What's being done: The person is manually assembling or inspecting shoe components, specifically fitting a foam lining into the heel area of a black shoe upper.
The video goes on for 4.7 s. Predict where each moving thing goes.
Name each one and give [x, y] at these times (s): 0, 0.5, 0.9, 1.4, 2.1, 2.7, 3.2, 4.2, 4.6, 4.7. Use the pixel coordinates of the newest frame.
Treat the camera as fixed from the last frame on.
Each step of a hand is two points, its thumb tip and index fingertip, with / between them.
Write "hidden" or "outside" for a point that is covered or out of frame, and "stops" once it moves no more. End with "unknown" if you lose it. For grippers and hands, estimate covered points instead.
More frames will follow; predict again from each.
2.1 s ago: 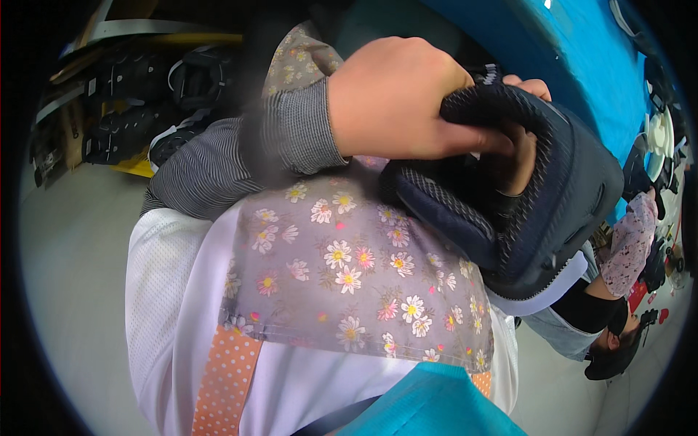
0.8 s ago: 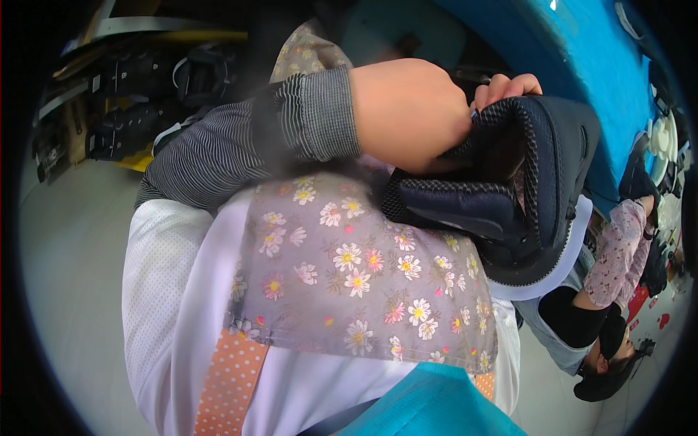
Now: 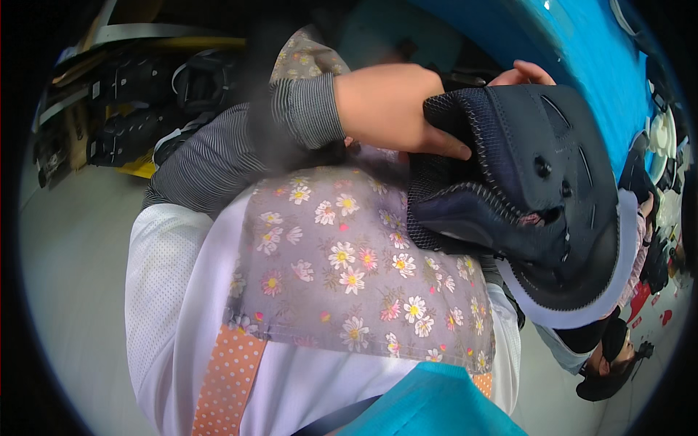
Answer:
black shoe upper with white toe edge: [529, 196] [525, 172] [531, 200] [531, 193] [538, 190] [429, 43] outside outside [269, 44] [274, 49]
left hand: [469, 151]/[427, 132] [467, 161]/[446, 127] [429, 149]/[424, 125] [472, 132]/[460, 114] [461, 132]/[484, 99] outside outside [413, 24]/[412, 42] [415, 83]/[418, 57] [409, 83]/[414, 42]
right hand: [529, 90]/[505, 55] [545, 111]/[529, 69] [494, 90]/[490, 59] [498, 111]/[494, 77] [510, 114]/[499, 84] [501, 46]/[513, 19] [475, 28]/[474, 35] [487, 17]/[537, 18] [451, 23]/[479, 36] [461, 10]/[483, 29]

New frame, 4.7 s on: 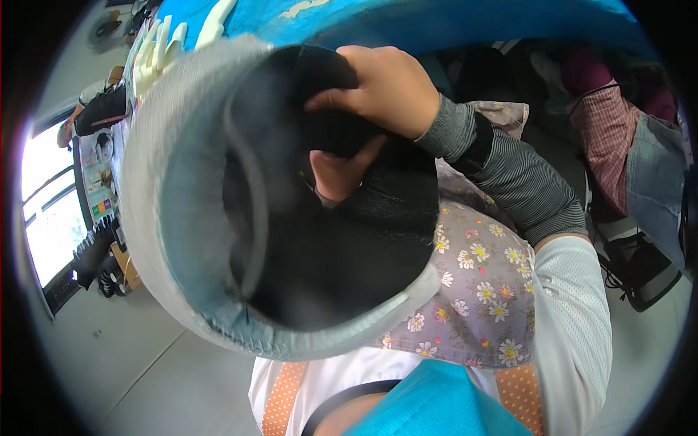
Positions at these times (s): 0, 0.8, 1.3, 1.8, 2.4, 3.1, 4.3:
black shoe upper with white toe edge: [278, 202] [289, 235] [311, 229] [344, 231] [431, 151] [479, 138] [480, 170]
left hand: [379, 137]/[356, 111] [377, 135]/[346, 93] [373, 138]/[364, 106] [365, 155]/[361, 116] [383, 144]/[379, 119] [414, 175]/[398, 177] [409, 205]/[412, 196]
right hand: [313, 101]/[349, 75] [298, 113]/[335, 73] [304, 98]/[330, 72] [327, 115]/[323, 80] [382, 110]/[380, 87] [421, 80]/[404, 69] [418, 98]/[402, 74]

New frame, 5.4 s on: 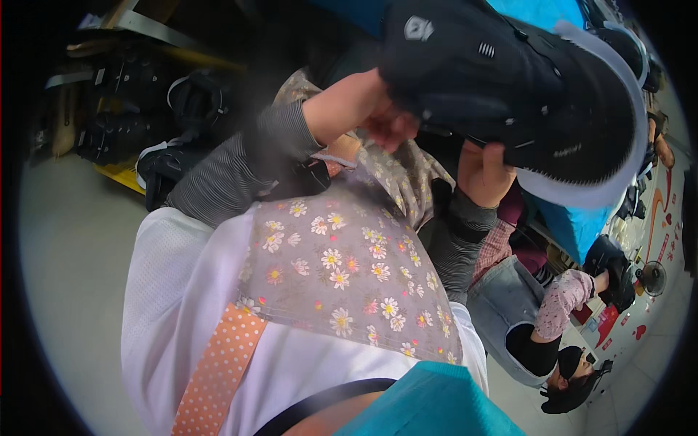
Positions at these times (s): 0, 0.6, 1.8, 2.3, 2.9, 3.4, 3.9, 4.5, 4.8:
black shoe upper with white toe edge: [513, 98] [514, 100] [414, 59] hidden hidden hidden hidden hidden hidden
left hand: [405, 42]/[426, 110] [469, 134]/[475, 45] [354, 53]/[351, 20] [56, 121]/[51, 118] unknown
right hand: [487, 151]/[505, 113] [520, 139]/[504, 99] [446, 125]/[436, 102] [451, 125]/[442, 124] [427, 133]/[419, 133] [407, 132]/[399, 134] [403, 125]/[395, 126] [402, 141]/[395, 141] [430, 144]/[424, 137]

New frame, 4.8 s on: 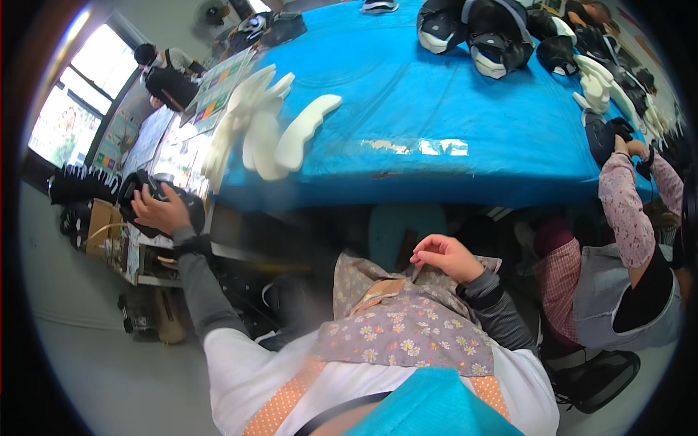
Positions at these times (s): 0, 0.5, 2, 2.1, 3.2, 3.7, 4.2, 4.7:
black shoe upper with white toe edge: [499, 38] [499, 38] [409, 129] [398, 135] [363, 141] stops
white scalloped foam lining: [304, 129] [304, 129] [304, 129] [304, 129] [301, 121] [366, 192] [365, 271] [370, 262]
left hand: [167, 176]/[149, 178] [362, 147]/[358, 133] [353, 161]/[342, 136] [361, 171]/[349, 143] [289, 146]/[279, 145] [261, 198]/[281, 196] [310, 192]/[348, 175] [341, 209]/[380, 191]
right hand: [421, 251]/[417, 249] [430, 79]/[424, 84] [456, 72]/[455, 77] [451, 79]/[449, 80] [420, 240]/[416, 236] [481, 180]/[457, 151] [410, 243]/[402, 219] [397, 241]/[392, 222]

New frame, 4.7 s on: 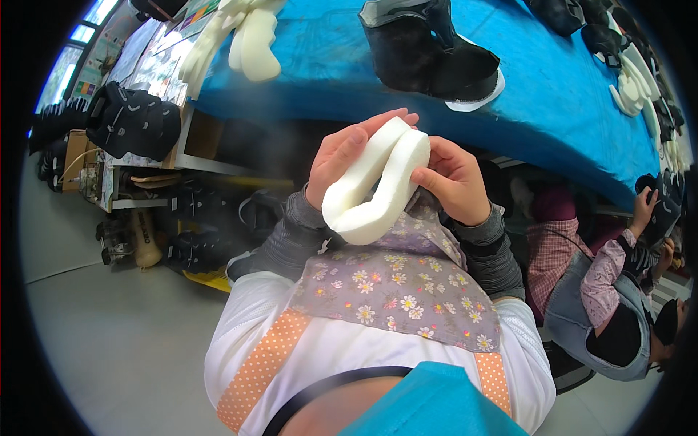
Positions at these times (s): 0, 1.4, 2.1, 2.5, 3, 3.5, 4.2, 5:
black shoe upper with white toe edge: [431, 52] [431, 52] [390, 92] [402, 66] [405, 68] [405, 66] [417, 69] [455, 73]
white scalloped foam lining: [374, 191] [444, 37] [413, 15] [420, 90] [414, 96] [414, 96] [403, 100] [411, 99]
left hand: [353, 123]/[398, 110] [358, 37]/[333, 26] [378, 91]/[354, 67] [408, 114]/[376, 79] [413, 116]/[378, 80] [418, 118]/[379, 79] [393, 96]/[378, 85] [393, 87]/[391, 62]
right hand: [410, 172]/[405, 148] [496, 56]/[481, 29] [461, 30]/[462, 8] [463, 99]/[463, 63] [452, 104]/[450, 75] [452, 105]/[451, 74] [443, 108]/[433, 75] [438, 105]/[440, 78]

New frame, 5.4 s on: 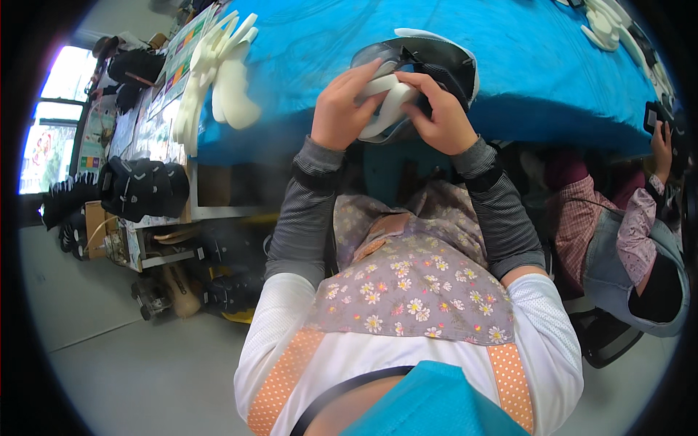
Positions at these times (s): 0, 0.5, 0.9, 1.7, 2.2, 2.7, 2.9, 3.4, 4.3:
black shoe upper with white toe edge: [420, 71] [424, 71] [429, 74] [406, 97] [408, 98] [408, 99] [411, 99] [411, 97] [417, 105]
white scalloped foam lining: [384, 101] [386, 97] [384, 100] [369, 67] stops
left hand: [379, 93]/[382, 58] [380, 79]/[379, 59] [390, 58]/[383, 47] [350, 104]/[363, 79] [361, 107]/[366, 86] [364, 111]/[363, 93] [367, 113]/[368, 98] [398, 97]/[384, 61] [401, 94]/[391, 72]
right hand: [411, 104]/[401, 72] [410, 99]/[401, 74] [403, 94]/[405, 77] [397, 64]/[387, 49] [398, 67]/[382, 56] [399, 70]/[384, 62] [402, 72]/[386, 64] [393, 68]/[386, 60] [398, 73]/[385, 66]

